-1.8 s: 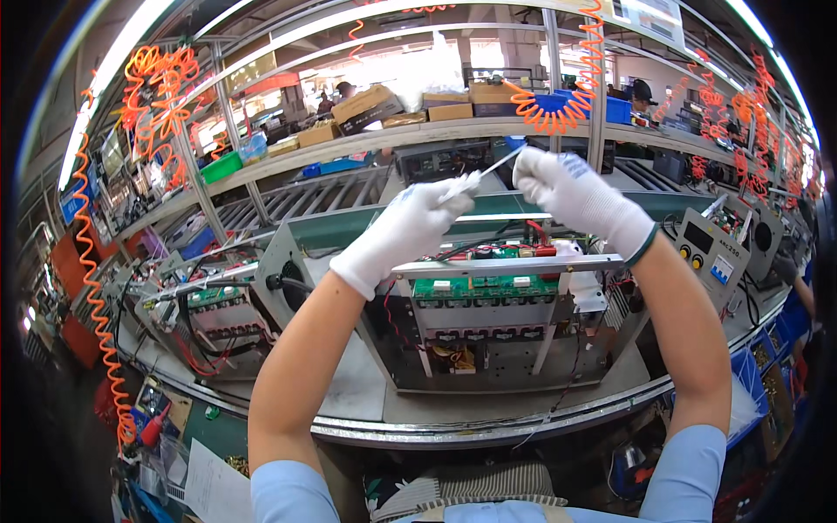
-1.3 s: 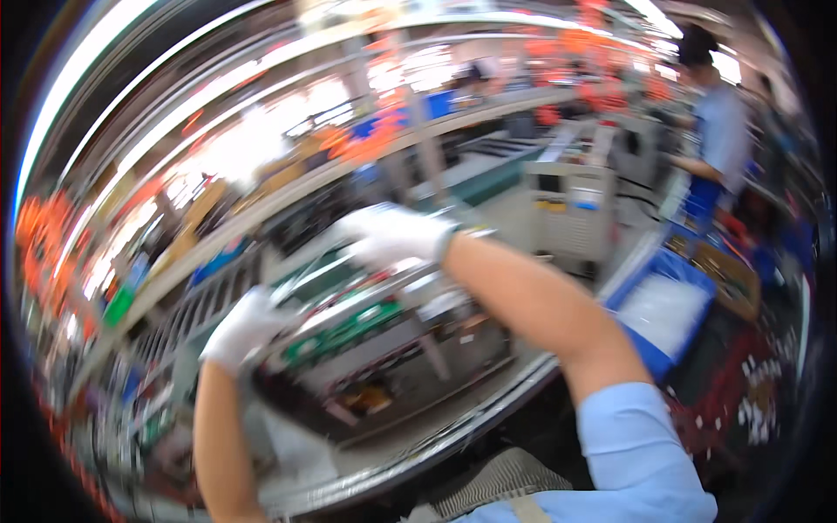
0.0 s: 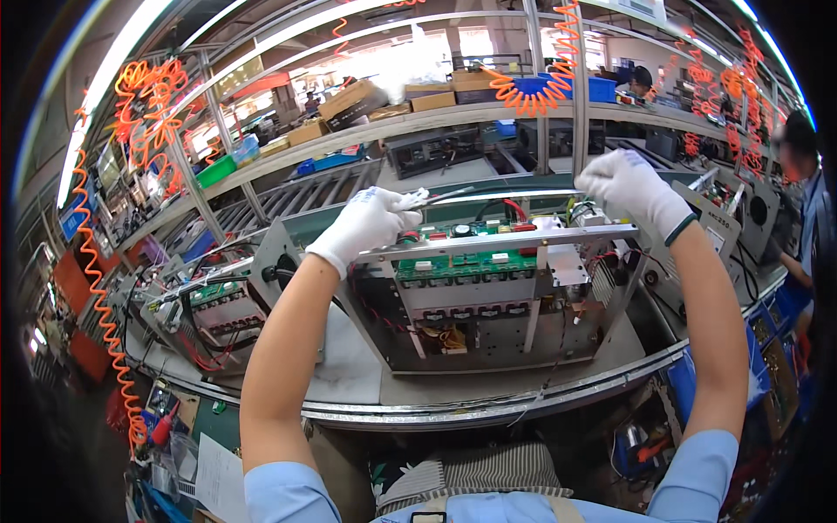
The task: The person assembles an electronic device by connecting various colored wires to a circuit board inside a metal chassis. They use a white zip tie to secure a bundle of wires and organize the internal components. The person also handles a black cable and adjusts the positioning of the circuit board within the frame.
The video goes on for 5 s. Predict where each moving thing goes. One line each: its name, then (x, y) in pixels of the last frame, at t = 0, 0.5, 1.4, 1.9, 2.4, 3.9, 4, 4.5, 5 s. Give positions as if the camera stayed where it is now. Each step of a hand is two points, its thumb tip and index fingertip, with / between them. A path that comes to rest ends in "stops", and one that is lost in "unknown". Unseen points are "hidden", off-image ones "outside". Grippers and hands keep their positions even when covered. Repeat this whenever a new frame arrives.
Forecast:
bunch of white zip ties: (412, 199) (388, 196) (420, 179) (426, 231) (428, 299) (477, 318) (478, 306) (427, 333) (448, 288)
white zip tie: hidden (434, 201) (455, 170) (463, 202) (371, 236) (458, 245) (458, 245) (456, 239) (458, 232)
thin black wire: (489, 208) (442, 216) (439, 209) (464, 232) hidden hidden hidden hidden hidden
left hand: (414, 219)/(412, 217) (386, 218)/(385, 225) (433, 212)/(437, 213) (426, 242)/(443, 251) (404, 248)/(426, 243) (460, 266)/(484, 263) (456, 257)/(469, 255) (435, 301)/(444, 290) (465, 255)/(468, 257)
right hand: (580, 185)/(589, 184) (469, 215)/(464, 204) (470, 205)/(467, 196) (478, 232)/(476, 232) (465, 267)/(466, 244) (466, 247)/(465, 246) (471, 252)/(469, 251) (475, 246)/(457, 226) (468, 247)/(459, 235)

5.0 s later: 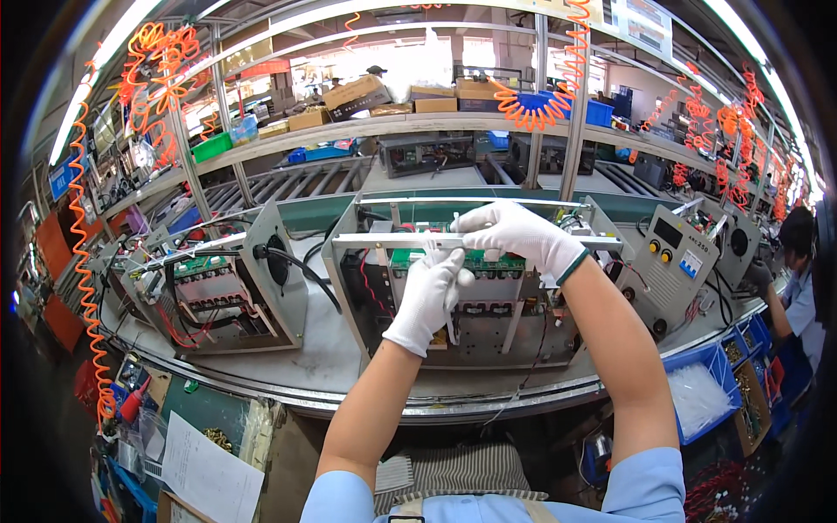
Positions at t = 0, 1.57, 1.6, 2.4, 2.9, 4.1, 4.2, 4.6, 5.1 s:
bunch of white zip ties: (439, 281) (413, 248) (414, 248) (438, 227) (408, 208) (435, 396) (439, 395) (387, 360) (398, 363)
white zip tie: (455, 229) (442, 230) (443, 230) (450, 229) (437, 234) (439, 262) stops
white zip tie: hidden hidden hidden hidden hidden (437, 385) (439, 385) (417, 320) (404, 324)
left hand: (459, 251)/(462, 253) (432, 244)/(443, 247) (434, 243)/(443, 249) (441, 229)/(429, 232) (437, 221)/(441, 223) (428, 403)/(434, 389) (428, 393)/(430, 379) (384, 335)/(393, 331) (387, 337)/(388, 326)
right hand: (464, 243)/(455, 232) (450, 250)/(434, 235) (451, 249)/(435, 234) (454, 248)/(439, 238) (466, 245)/(452, 232) (454, 385)/(446, 374) (458, 385)/(450, 375) (454, 343)/(445, 327) (415, 338)/(421, 335)

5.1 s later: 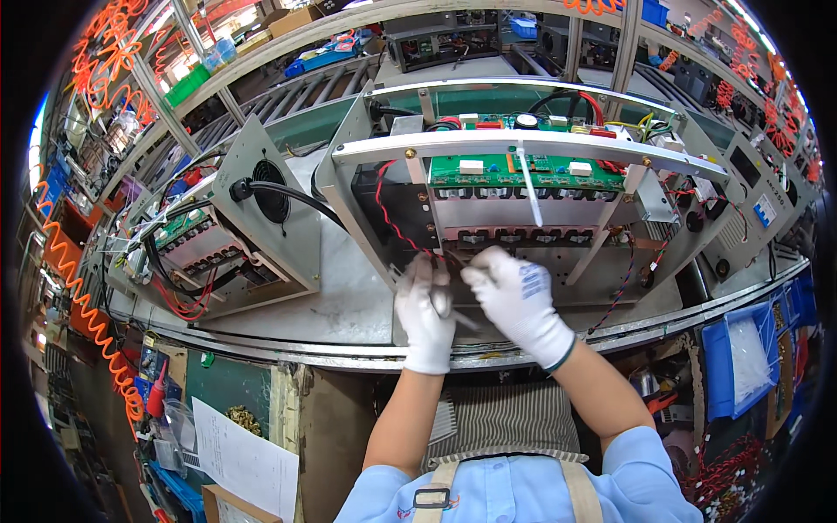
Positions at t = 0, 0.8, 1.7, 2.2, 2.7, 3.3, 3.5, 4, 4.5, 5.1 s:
bunch of white zip ties: (442, 303) (430, 266) (455, 341) (463, 362) (442, 307) (461, 272) (457, 278) (430, 299) (449, 291) (477, 287)
white zip tie: (452, 259) (443, 267) (443, 280) stops
white zip tie: hidden hidden (469, 336) (481, 353) (510, 264) hidden hidden hidden hidden (480, 266)
left hand: (426, 271)/(426, 255) (438, 284)/(440, 273) (435, 348)/(442, 333) (459, 376)/(469, 367) (444, 321)/(445, 315) (466, 283)/(463, 284) (466, 285)/(465, 289) (437, 296)/(431, 286) (449, 292)/(448, 271) (467, 290)/(468, 264)
right hand: (465, 274)/(472, 267) (451, 281)/(455, 271) (479, 345)/(469, 329) (500, 355)/(493, 349) (485, 298)/(500, 266) (479, 272)/(487, 262) (480, 276)/(489, 263) (483, 277)/(486, 258) (473, 279)/(484, 247) (485, 271)/(488, 252)

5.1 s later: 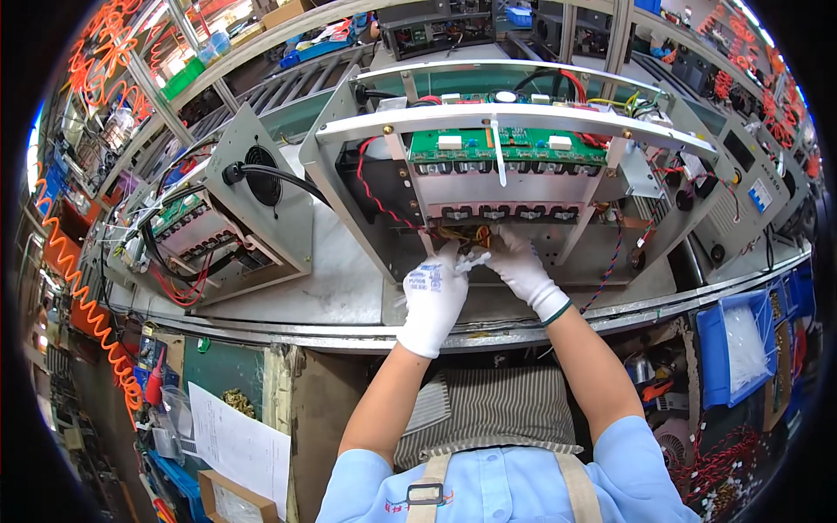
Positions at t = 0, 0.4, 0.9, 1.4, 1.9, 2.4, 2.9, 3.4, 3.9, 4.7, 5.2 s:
open gray metal welder chassis: (505, 190) (505, 190) (505, 190) (505, 190) (505, 190) (505, 190) (505, 190) (505, 190) (505, 190) (524, 183) (521, 166)
bunch of white zip ties: (464, 265) (456, 269) (463, 265) (445, 249) (417, 260) (413, 253) (447, 248) (451, 264) (344, 279) (382, 189) (433, 65)
white zip tie: (468, 246) (465, 246) (473, 251) (465, 246) (479, 245) (478, 248) (471, 246) (469, 252) (482, 260) (482, 260) hidden
left hand: (455, 269)/(455, 243) (442, 275)/(444, 249) (456, 269)/(458, 245) (459, 247)/(460, 252) (467, 253)/(472, 244) (461, 262)/(470, 253) (461, 256)/(459, 245) (465, 246)/(466, 243) (366, 261)/(366, 269) (387, 160)/(387, 149) (453, 72)/(438, 81)
right hand: (473, 251)/(476, 233) (466, 246)/(470, 231) (474, 254)/(473, 237) (480, 237)/(474, 234) (494, 257)/(489, 247) (495, 253)/(492, 244) (484, 257)/(480, 248) (493, 257)/(493, 258) (712, 225)/(698, 210) (669, 189)/(651, 183) (662, 245)/(650, 226)

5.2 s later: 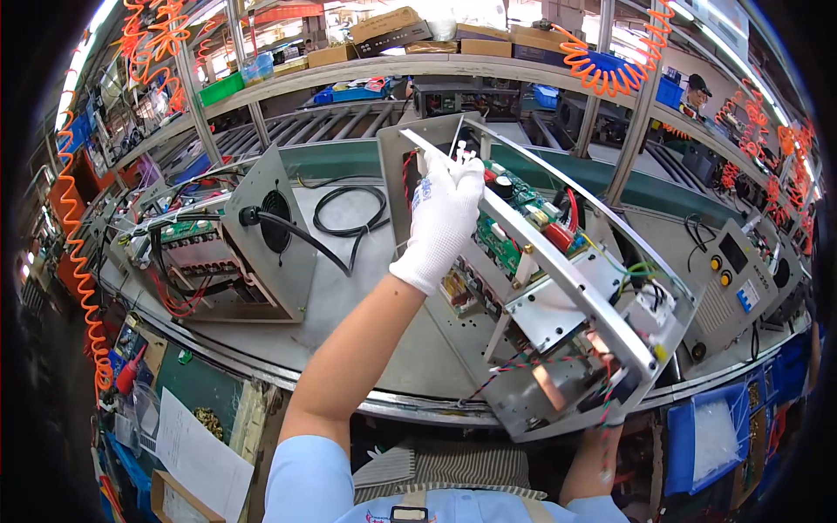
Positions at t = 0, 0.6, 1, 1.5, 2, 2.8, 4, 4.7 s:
open gray metal welder chassis: (523, 268) (442, 251) (459, 233) (424, 262) (550, 284) (548, 275) (512, 289) (469, 278)
bunch of white zip ties: (462, 154) (319, 189) (411, 383) (356, 391) (386, 424) (433, 315) (349, 351) (263, 298)
left hand: (478, 166)/(463, 170) (331, 172)/(340, 144) (450, 347)/(436, 339) (431, 395)/(385, 358) (448, 384)/(444, 327) (447, 301)/(413, 243) (375, 340)/(353, 319) (281, 280)/(268, 279)
right hand: (645, 346)/(637, 327) (530, 400)/(526, 374) (548, 191)/(551, 180) (526, 175)/(525, 164) (676, 255)/(676, 243) (673, 254)/(677, 244) (660, 282)/(672, 266) (596, 369)/(620, 341)

